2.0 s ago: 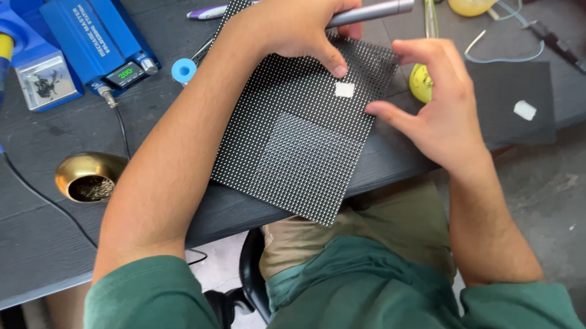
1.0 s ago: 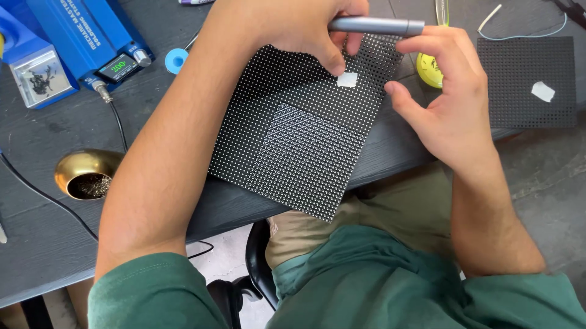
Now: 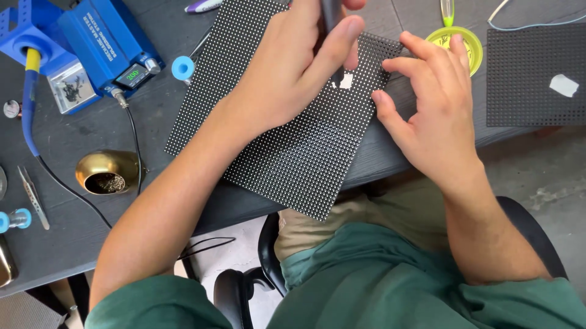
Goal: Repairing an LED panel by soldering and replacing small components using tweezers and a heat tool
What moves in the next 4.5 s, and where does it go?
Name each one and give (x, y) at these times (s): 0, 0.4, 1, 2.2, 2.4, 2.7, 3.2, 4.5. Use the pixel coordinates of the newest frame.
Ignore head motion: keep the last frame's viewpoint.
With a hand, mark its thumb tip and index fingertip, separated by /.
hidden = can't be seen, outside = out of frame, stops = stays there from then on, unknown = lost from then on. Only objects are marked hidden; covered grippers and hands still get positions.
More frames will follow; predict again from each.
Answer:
gray electric screwdriver: (331, 18) (310, 22) (328, 28) (326, 33) (325, 36) (323, 38) (325, 38) (309, 42)
left hand: (353, 22)/(356, 12) (338, 43)/(336, 30) (349, 59)/(343, 52) (350, 55)/(339, 57) (346, 55)/(338, 55) (343, 57)/(336, 58) (345, 59)/(337, 56) (327, 53)/(319, 59)
right hand: (379, 91)/(386, 67) (377, 91)/(387, 66) (377, 91)/(387, 66) (382, 88)/(388, 67) (381, 89)/(386, 68) (383, 92)/(382, 71) (368, 95)/(367, 86) (323, 95)/(332, 93)

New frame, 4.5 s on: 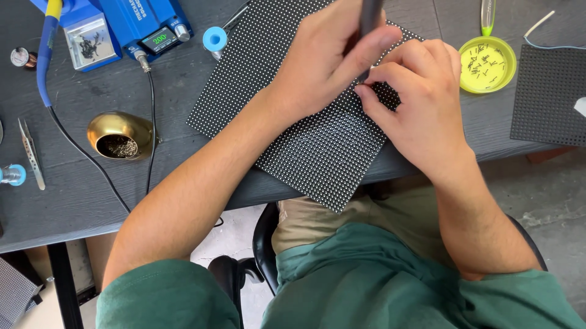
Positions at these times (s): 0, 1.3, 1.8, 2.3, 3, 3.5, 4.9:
gray electric screwdriver: (371, 20) (332, 11) outside (342, 8) (377, 57) (357, 7) outside
left hand: (391, 32)/(374, 41) outside outside (369, 9)/outside (397, 64)/(407, 39) (388, 23)/(398, 14) outside
right hand: (359, 84)/(370, 83) (409, 75)/(437, 44) (438, 46)/(438, 29) (424, 60)/(429, 41) (429, 54)/(431, 38) (426, 56)/(430, 44) (435, 51)/(439, 42)

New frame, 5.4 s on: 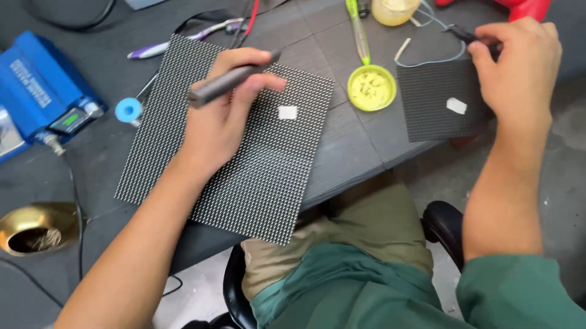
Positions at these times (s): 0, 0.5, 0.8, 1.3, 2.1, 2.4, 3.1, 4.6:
gray electric screwdriver: (238, 77) (267, 98) stops
black curved tweezers: (485, 44) (418, 96) (342, 107) (339, 101) (339, 99) (337, 98) (338, 98) (343, 96)
left hand: (257, 75)/(268, 57) (290, 115)/(282, 91) (288, 118)/(281, 91) (289, 121)/(279, 92) stops
right hand: (474, 43)/(479, 30) (400, 92)/(393, 82) (334, 110)/(317, 98) (332, 104)/(314, 98) (328, 102)/(314, 97) (331, 100)/(313, 95) (329, 102)/(314, 95) (334, 98)/(318, 95)

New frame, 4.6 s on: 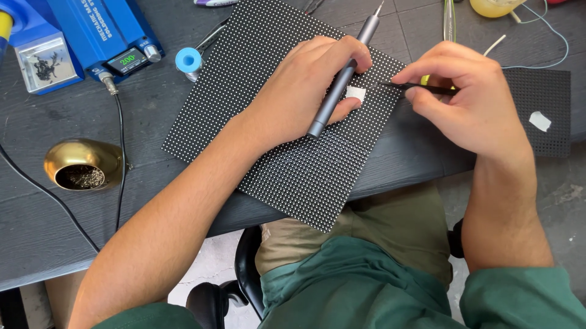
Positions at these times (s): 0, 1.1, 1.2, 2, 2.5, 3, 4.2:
gray electric screwdriver: (344, 75) (345, 76) (345, 77) (345, 76) (344, 76) (333, 64) outside
black curved tweezers: (428, 89) (410, 112) (411, 112) (409, 112) (409, 113) (412, 97) (572, 77)
small white tape piece: (355, 93) (355, 93) (355, 93) (355, 93) (356, 95) (356, 87) (512, 53)
left hand: (358, 105)/(359, 70) (354, 103)/(361, 69) (354, 103)/(361, 69) (352, 104)/(360, 72) (350, 102)/(360, 71) (347, 76)/(355, 55) (408, 18)/(394, 2)
right hand: (412, 89)/(396, 82) (399, 107)/(392, 102) (399, 105)/(391, 104) (397, 106)/(389, 102) (395, 109)/(391, 102) (400, 86)/(391, 83) (556, 68)/(557, 54)

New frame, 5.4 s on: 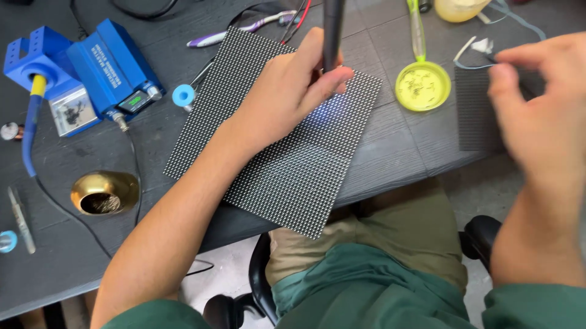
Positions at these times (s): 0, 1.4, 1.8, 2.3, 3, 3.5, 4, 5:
gray electric screwdriver: (332, 32) (328, 49) (327, 48) (325, 45) (274, 14) (270, 15) (269, 18) (255, 15)
left hand: (349, 74)/(333, 70) (346, 70)/(336, 73) (344, 67)/(335, 72) (345, 65)/(334, 69) (286, 18)/(294, 35) (284, 17)/(289, 33) (284, 20)/(289, 32) (276, 21)/(283, 27)
right hand: (501, 70)/(503, 57) (339, 107)/(347, 105) (339, 105)/(347, 106) (338, 104)/(349, 105) (337, 99)/(348, 105) (334, 99)/(341, 98) (330, 97)/(340, 99) (427, 83)/(426, 79)

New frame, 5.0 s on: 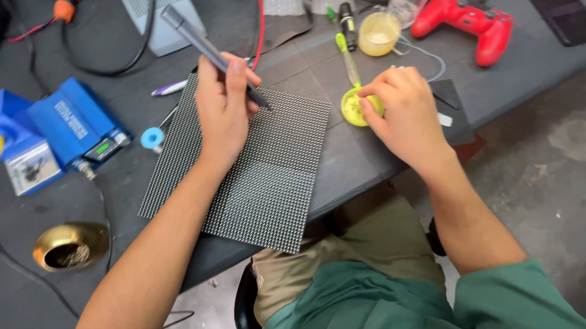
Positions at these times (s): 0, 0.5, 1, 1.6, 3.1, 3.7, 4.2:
gray electric screwdriver: (217, 58) (200, 58) (204, 63) hidden (324, 57) (335, 53) (335, 53)
black square mesh cover: (287, 131) (286, 126) (288, 122) (310, 101) (446, 133) (446, 140) (443, 120)
left hand: (234, 62)/(241, 67) (216, 59)/(221, 52) (213, 59)/(226, 57) (207, 62)/(219, 65) (359, 83)/(359, 66) (440, 173)/(454, 137) (430, 160)/(448, 118)
right hand: (363, 100)/(362, 97) (314, 124)/(322, 100) (315, 114)/(317, 95) (352, 87)/(371, 67) (505, 138)/(516, 133) (495, 158)/(506, 157) (488, 142)/(501, 131)

